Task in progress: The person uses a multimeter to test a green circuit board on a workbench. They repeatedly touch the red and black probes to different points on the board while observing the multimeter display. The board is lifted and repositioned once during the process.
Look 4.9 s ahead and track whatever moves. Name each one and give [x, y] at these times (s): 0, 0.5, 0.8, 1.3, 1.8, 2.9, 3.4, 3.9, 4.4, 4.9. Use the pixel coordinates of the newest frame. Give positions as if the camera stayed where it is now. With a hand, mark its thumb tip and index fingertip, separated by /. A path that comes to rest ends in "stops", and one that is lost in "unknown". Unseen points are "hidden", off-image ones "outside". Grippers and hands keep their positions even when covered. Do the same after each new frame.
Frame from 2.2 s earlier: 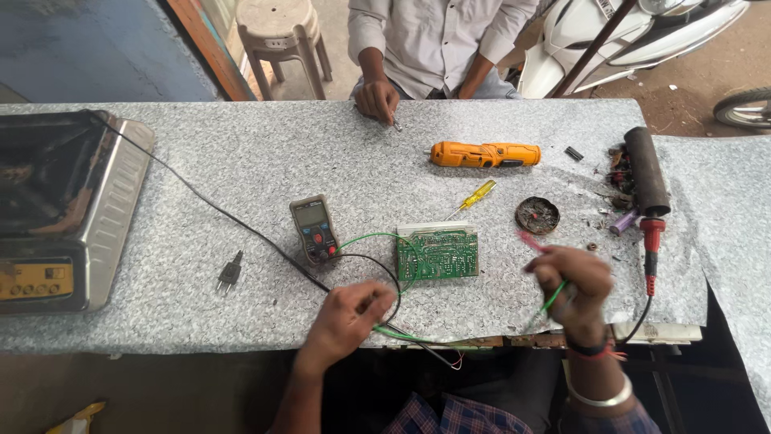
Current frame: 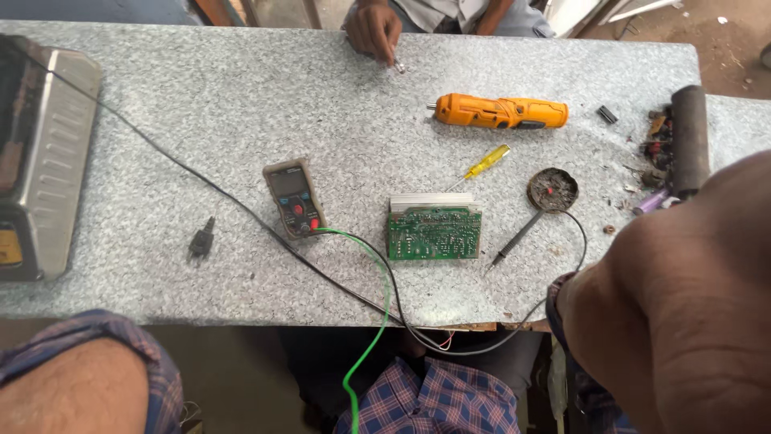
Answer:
red multimeter probe with green lead: hidden hidden hidden [57, 363] [384, 234] [374, 235] [394, 253] [389, 244] stops
black multimeter probe: [517, 239] [517, 239] [517, 239] [517, 239] [498, 250] [547, 162] [553, 148] [493, 177] [481, 199] [522, 202]
right hand: [766, 362]/[767, 252] outside outside [518, 223]/[514, 168] [514, 247]/[512, 231] [521, 166]/[528, 140] [561, 170]/[561, 144] [448, 236]/[453, 206] [448, 231]/[457, 214] [540, 206]/[490, 172]

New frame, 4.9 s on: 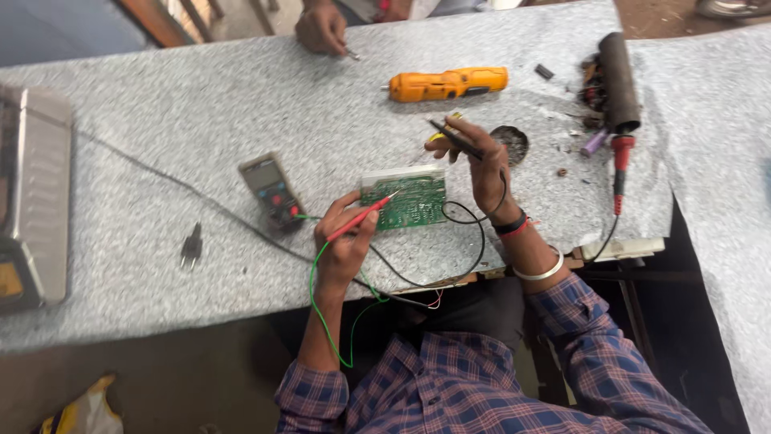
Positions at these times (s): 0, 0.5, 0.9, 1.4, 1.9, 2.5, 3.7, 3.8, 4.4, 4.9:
black multimeter probe: [458, 140] [450, 195] [449, 196] [457, 195] [457, 196] [455, 195] hidden hidden hidden [467, 199]
right hand: [483, 149]/[439, 131] [438, 195]/[425, 177] [435, 197]/[426, 182] [440, 193]/[433, 179] [440, 192]/[431, 178] [435, 194]/[430, 180] [635, 20]/outside [474, 122]/[470, 108] [568, 108]/[550, 92] [435, 185]/[427, 169]

